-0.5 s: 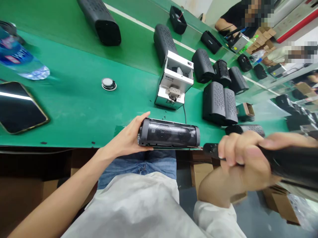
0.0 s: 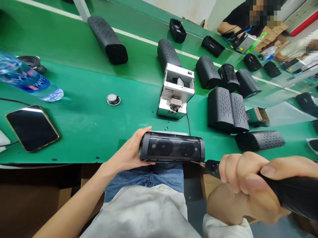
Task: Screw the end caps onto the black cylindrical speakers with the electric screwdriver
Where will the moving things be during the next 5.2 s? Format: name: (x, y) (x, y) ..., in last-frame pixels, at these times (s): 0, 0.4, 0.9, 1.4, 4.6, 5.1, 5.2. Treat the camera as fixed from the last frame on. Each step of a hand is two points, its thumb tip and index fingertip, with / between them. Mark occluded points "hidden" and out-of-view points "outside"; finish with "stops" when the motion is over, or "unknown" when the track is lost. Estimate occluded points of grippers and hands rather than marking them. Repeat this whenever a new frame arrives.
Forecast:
black electric screwdriver: (268, 184) hidden (249, 25) hidden (217, 146) (216, 142) (216, 142)
black cylindrical speaker: (172, 148) (173, 146) (173, 147) (172, 146) (111, 46) stops
black cylindrical speaker: (168, 54) (168, 54) (168, 54) (168, 54) (168, 54) (204, 63) (207, 62)

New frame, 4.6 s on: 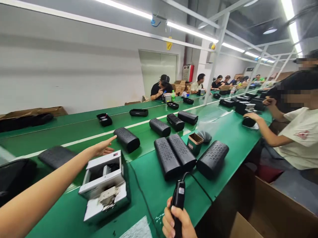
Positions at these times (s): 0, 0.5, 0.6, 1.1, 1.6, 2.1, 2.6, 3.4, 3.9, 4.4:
black electric screwdriver: (178, 208) (176, 203) (176, 202) (180, 224) outside (71, 190) (64, 165) (78, 160) (56, 191) (9, 225)
black cylindrical speaker: (127, 139) (129, 136) (130, 135) (120, 119) (135, 210) outside outside (165, 237) (165, 236) (167, 234)

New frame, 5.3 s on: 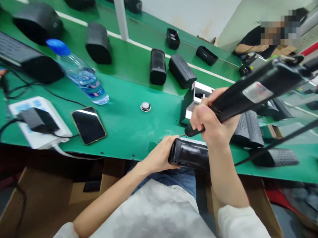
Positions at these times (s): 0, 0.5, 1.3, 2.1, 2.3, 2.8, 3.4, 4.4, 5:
black electric screwdriver: (241, 98) (232, 104) (294, 71) outside (265, 111) (251, 115) outside outside (243, 114)
left hand: (178, 167)/(180, 136) (177, 165)/(179, 137) (176, 163)/(178, 134) (176, 162)/(179, 134) (175, 161)/(177, 135) (175, 158)/(176, 135) (175, 162)/(178, 134) (176, 162)/(178, 134) unknown
right hand: (195, 104)/(208, 102) (190, 110)/(198, 109) (268, 64)/(257, 71) (268, 95)/(285, 96) (232, 107)/(236, 110) (219, 118)/(226, 119) (295, 62)/(289, 79) (297, 104)/(317, 105) (224, 127)/(232, 122)

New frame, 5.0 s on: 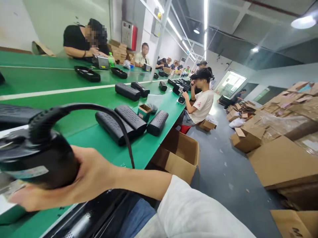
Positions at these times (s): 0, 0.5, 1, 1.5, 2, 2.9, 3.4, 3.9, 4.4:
black electric screwdriver: (40, 162) (8, 180) outside outside (34, 110) (98, 110) outside outside (7, 124)

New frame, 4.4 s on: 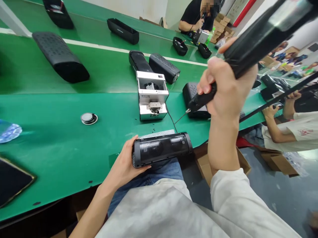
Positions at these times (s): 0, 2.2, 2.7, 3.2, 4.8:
black electric screwdriver: (246, 54) hidden (223, 94) (294, 2) (200, 41)

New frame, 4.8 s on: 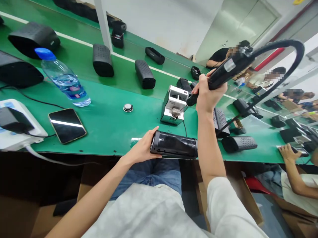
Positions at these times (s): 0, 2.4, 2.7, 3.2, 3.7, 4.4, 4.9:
black electric screwdriver: (221, 75) (183, 133) (235, 93) (217, 74) (207, 73) (228, 104) (211, 151)
black cylindrical speaker: (174, 145) (165, 146) (176, 145) stops
right hand: (202, 71)/(206, 77) (157, 143)/(166, 133) (222, 83)/(236, 81) (200, 73)/(205, 76) (190, 72)/(196, 73) (212, 89)/(221, 85) (205, 120)/(230, 151)

